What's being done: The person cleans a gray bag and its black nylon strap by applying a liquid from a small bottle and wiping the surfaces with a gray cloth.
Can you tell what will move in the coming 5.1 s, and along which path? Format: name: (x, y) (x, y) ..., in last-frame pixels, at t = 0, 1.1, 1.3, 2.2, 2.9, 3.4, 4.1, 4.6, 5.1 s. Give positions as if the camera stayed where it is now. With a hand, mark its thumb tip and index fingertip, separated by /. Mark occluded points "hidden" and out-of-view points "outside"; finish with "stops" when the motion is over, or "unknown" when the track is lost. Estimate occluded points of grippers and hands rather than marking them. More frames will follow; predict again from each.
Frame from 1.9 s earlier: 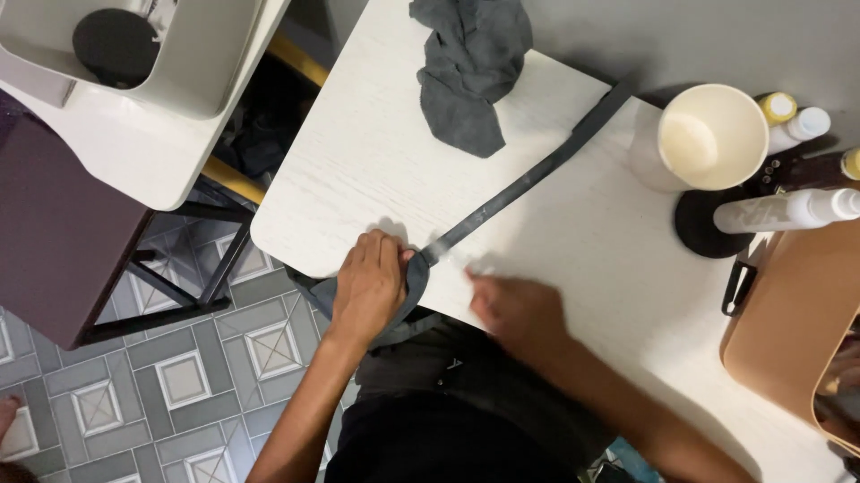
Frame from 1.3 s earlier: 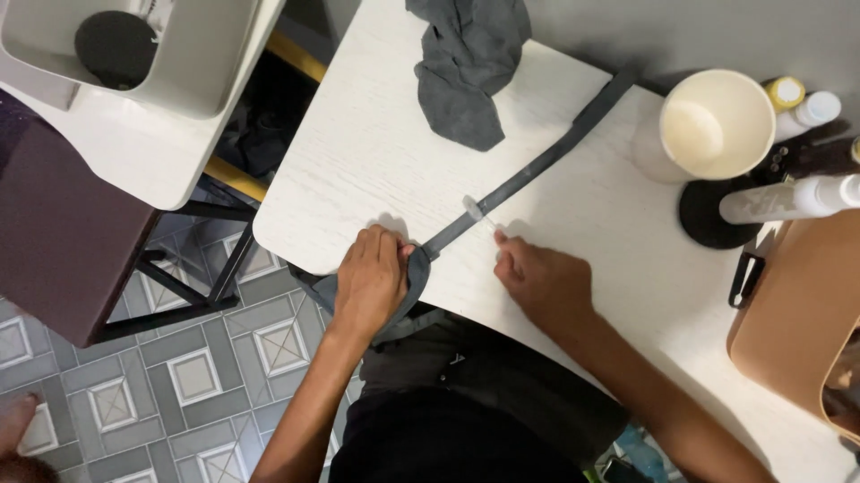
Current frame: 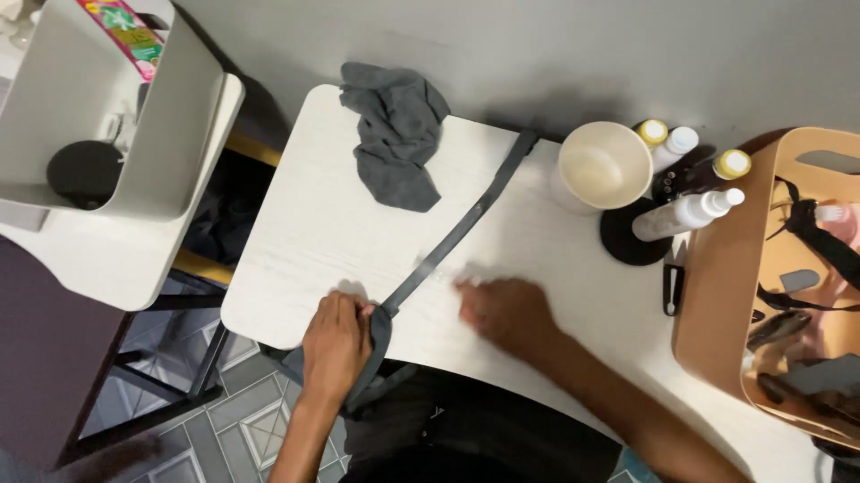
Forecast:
gray bag with dark nylon strap: (414, 280) (429, 263) (427, 268) (414, 272) (387, 301) (384, 300) (389, 292) (400, 285) (402, 283)
white toothbrush: (449, 278) (432, 297) (476, 247) (582, 211) (580, 181) (463, 248) (445, 271) (483, 236) (458, 260)
left hand: (370, 308)/(361, 316) (369, 305)/(362, 310) (368, 309)/(361, 311) (350, 313)/(356, 314) (315, 345)/(306, 368) (327, 344)/(324, 359) (324, 340)/(311, 361) (334, 339)/(323, 359) (339, 337)/(334, 356)
right hand: (480, 292)/(480, 287) (459, 310)/(464, 309) (491, 271)/(496, 272) (589, 252)/(586, 216) (605, 182)/(603, 194) (498, 272)/(481, 253) (481, 286)/(466, 268) (497, 265)/(490, 247) (486, 280)/(477, 260)

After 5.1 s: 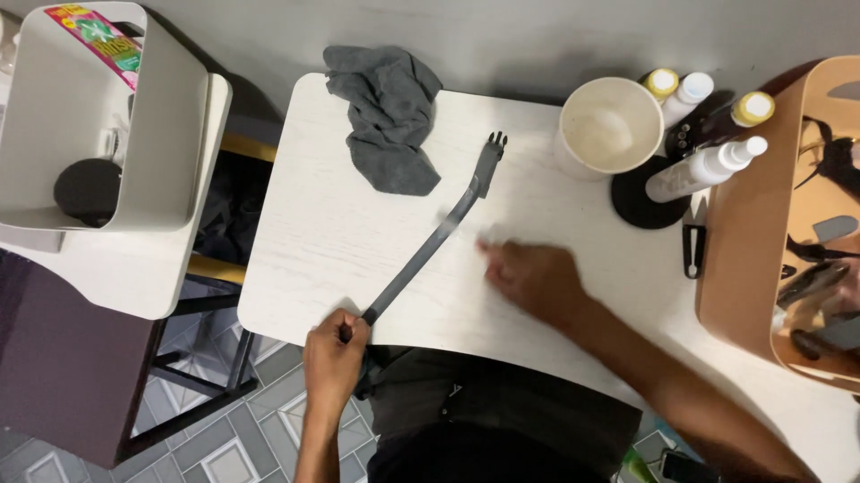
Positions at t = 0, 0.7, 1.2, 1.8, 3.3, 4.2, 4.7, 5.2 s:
gray bag with dark nylon strap: (415, 264) (420, 259) (420, 262) (423, 254) (418, 261) (430, 251) stops
white toothbrush: (470, 236) (502, 203) (498, 203) (507, 180) (490, 122) (515, 180) (526, 167) (481, 224)
right hand: (500, 253)/(490, 234) (515, 236)/(510, 220) (512, 239)/(503, 221) (519, 221)/(510, 204) (490, 164)/(509, 155) (524, 203)/(527, 201) (539, 200)/(532, 185) (507, 247)/(492, 227)

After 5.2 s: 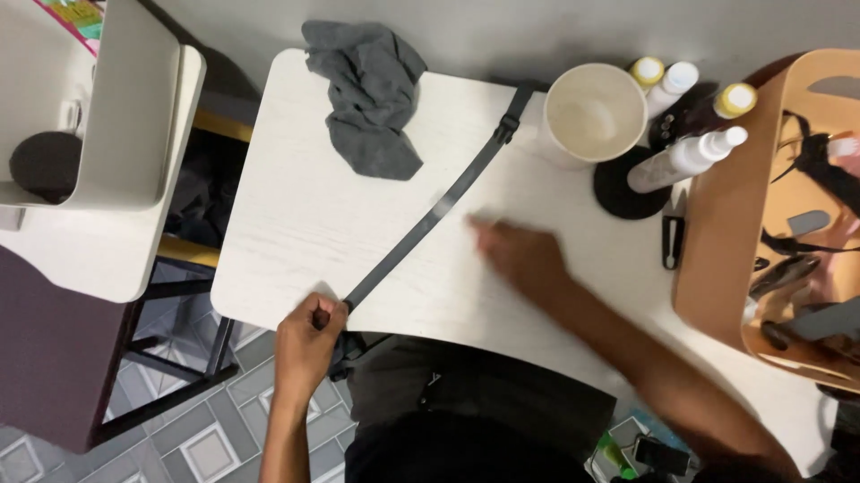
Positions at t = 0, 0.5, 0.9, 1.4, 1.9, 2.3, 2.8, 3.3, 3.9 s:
gray bag with dark nylon strap: (414, 236) (415, 240) (418, 238) (416, 241) (409, 242) (395, 250) (398, 248) stops
white toothbrush: (462, 216) (503, 167) (509, 177) (591, 119) (597, 102) (605, 119) (370, 308) (388, 302) (387, 306)
left hand: (342, 309)/(336, 329) (345, 313)/(341, 328) (344, 314)/(340, 329) (342, 311)/(339, 327) (346, 310)/(334, 331) (324, 333)/(321, 316) (332, 328)/(312, 300) stops
right hand: (488, 240)/(474, 219) (504, 209)/(504, 192) (520, 212)/(519, 193) (614, 120)/(617, 127) (610, 126)/(611, 118) (610, 140)/(615, 122) (401, 328)/(381, 314) (416, 316)/(410, 314) (417, 322)/(416, 324)

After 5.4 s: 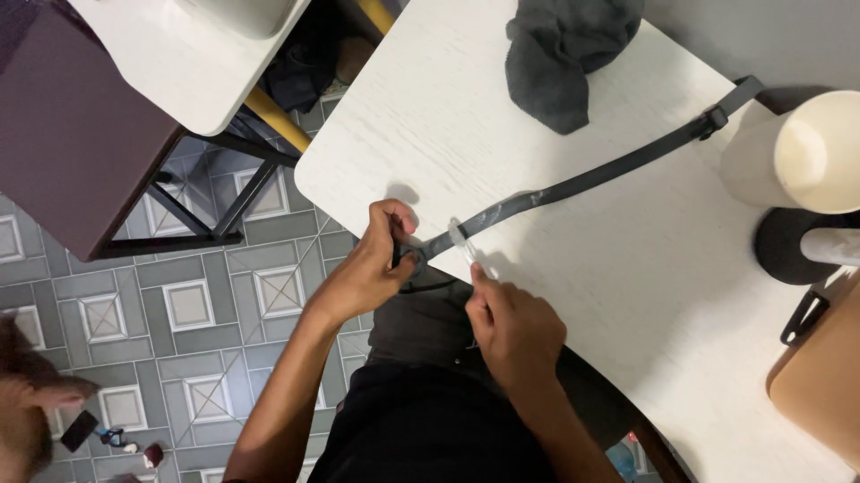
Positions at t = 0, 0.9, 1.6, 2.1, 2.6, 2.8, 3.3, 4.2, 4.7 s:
white toothbrush: (469, 252) (458, 269) (466, 254) (494, 241) (489, 250) (569, 215) (584, 200) (619, 175) (533, 225)
left hand: (408, 261)/(410, 235) (419, 257)/(371, 204) (417, 252)/(356, 172) (419, 253)/(357, 170) (418, 257)/(355, 169) (417, 259)/(347, 168) stops
right hand: (480, 290)/(471, 271) (475, 300)/(466, 277) (481, 296)/(470, 272) (501, 281)/(494, 273) (512, 283)/(504, 270) (569, 254)/(571, 267) (583, 246)/(589, 234) (617, 221)/(618, 213) (541, 270)/(539, 243)

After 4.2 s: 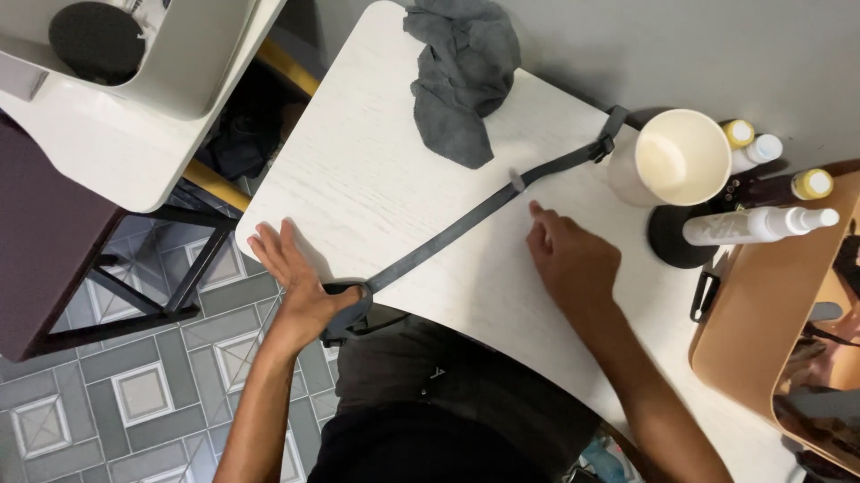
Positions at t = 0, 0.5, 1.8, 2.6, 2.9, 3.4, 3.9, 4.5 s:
white toothbrush: (527, 193) (461, 247) (392, 295) (458, 246) (438, 261) (497, 227) (542, 195) (463, 249)
right hand: (533, 232)/(533, 226) (476, 287)/(469, 263) (415, 323)/(406, 303) (468, 283)/(467, 271) (452, 293)/(452, 280) (509, 269)/(514, 258) (546, 229)/(553, 229) (484, 289)/(478, 281)

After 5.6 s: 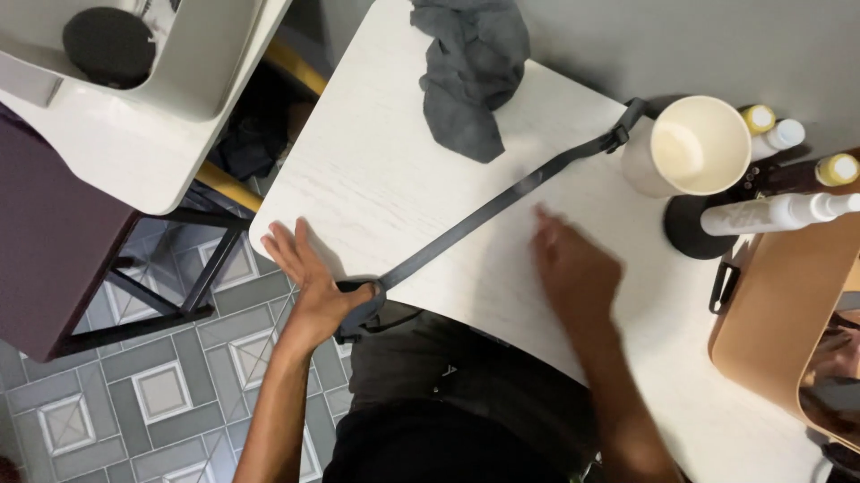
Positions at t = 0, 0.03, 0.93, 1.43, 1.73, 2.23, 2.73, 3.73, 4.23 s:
white toothbrush: (536, 197) (511, 213) (588, 171) (475, 244) (489, 221) (709, 167) (671, 168) (681, 185) (577, 181)
right hand: (538, 230)/(538, 217) (511, 256)/(515, 238) (583, 208)/(586, 196) (490, 278)/(487, 264) (510, 256)/(505, 248) (720, 203)/(705, 183) (697, 172)/(677, 168) (707, 227)/(678, 212) (604, 215)/(592, 189)

